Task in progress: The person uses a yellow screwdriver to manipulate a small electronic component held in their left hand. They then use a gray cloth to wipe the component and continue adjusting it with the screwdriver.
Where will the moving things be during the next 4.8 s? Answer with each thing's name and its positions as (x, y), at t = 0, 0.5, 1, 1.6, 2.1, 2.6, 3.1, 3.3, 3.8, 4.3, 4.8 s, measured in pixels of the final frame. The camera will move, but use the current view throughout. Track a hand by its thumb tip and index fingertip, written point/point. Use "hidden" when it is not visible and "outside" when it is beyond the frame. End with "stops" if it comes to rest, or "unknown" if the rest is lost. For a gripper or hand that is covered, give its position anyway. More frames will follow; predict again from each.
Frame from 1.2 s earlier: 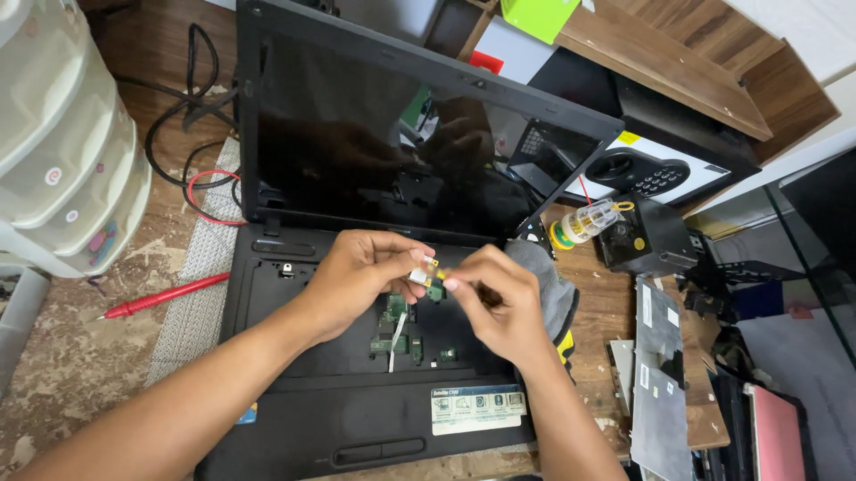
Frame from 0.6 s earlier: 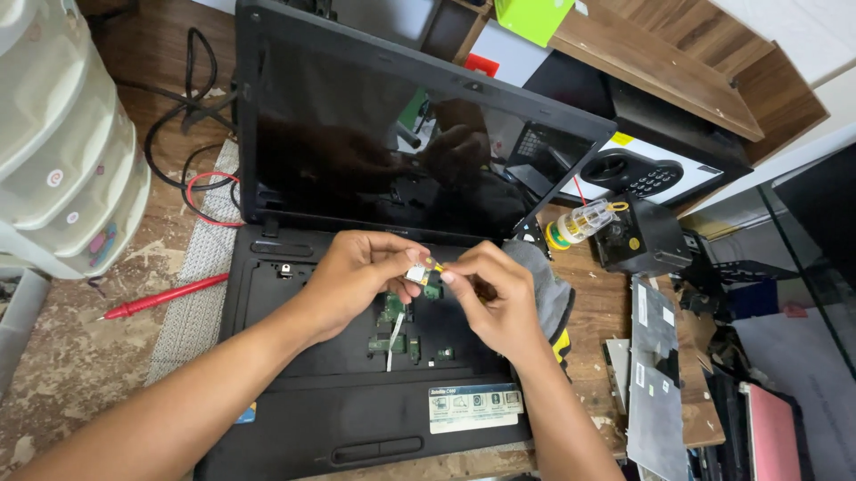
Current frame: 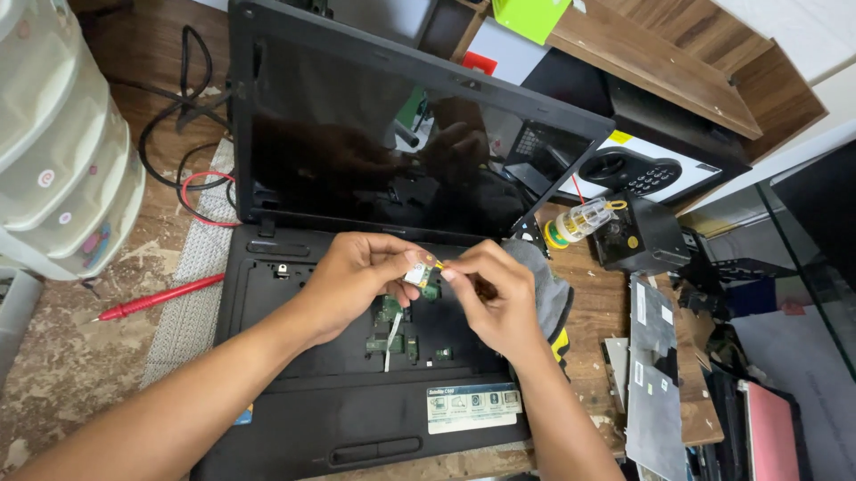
small wireless card with white label: (417, 274) (417, 272) (417, 270) (419, 270) (415, 251) (424, 266) (425, 267) (426, 263) (418, 250) (419, 249) (427, 263)
yellow-handled tool: (449, 274) (444, 286) (439, 294) (469, 261) (460, 269) (450, 281) (450, 284) (458, 281) (454, 283) (463, 282) (453, 282)
left hand: (418, 254)/(429, 256) (415, 255)/(426, 254) (417, 255)/(428, 255) (416, 253)/(427, 255) (417, 255)/(421, 237) (428, 276)/(424, 258) (429, 278)/(427, 258) (430, 273)/(425, 254) (420, 261)/(418, 240) (417, 257)/(415, 237) (427, 275)/(428, 255)
right hand: (448, 267)/(440, 269) (438, 276)/(435, 282) (432, 286)/(428, 289) (471, 253)/(463, 255) (463, 263)/(454, 275) (445, 271)/(448, 289) (443, 274)/(450, 292) (457, 269)/(462, 290) (451, 272)/(454, 290) (463, 271)/(465, 289) (454, 273)/(448, 284)

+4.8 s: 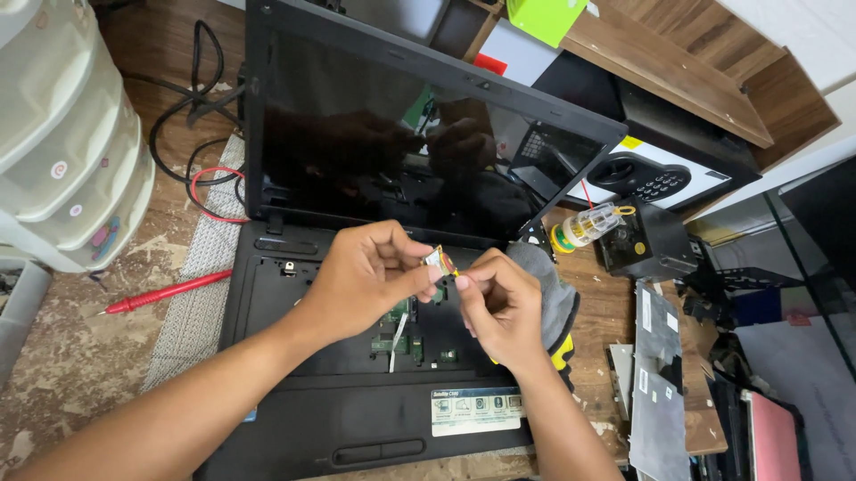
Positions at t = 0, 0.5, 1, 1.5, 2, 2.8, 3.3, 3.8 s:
small wireless card with white label: (436, 265) (432, 253) (424, 249) (435, 276) (435, 291) (433, 277) (424, 285) (435, 289)
yellow-handled tool: (461, 285) (477, 292) (494, 269) (540, 311) (531, 331) hidden hidden hidden
left hand: (436, 276)/(437, 257) (431, 266)/(427, 246) (418, 255)/(422, 235) (430, 278)/(437, 262) (428, 292)/(439, 277) (422, 270)/(437, 260) (405, 262)/(434, 260) (416, 296)/(440, 252)
right hand: (462, 276)/(456, 286) (479, 272)/(474, 282) (486, 267)/(493, 268) (518, 265)/(521, 271) (541, 282)/(546, 285) (435, 286)/(438, 260) (437, 285)/(429, 269) (446, 292)/(433, 274)

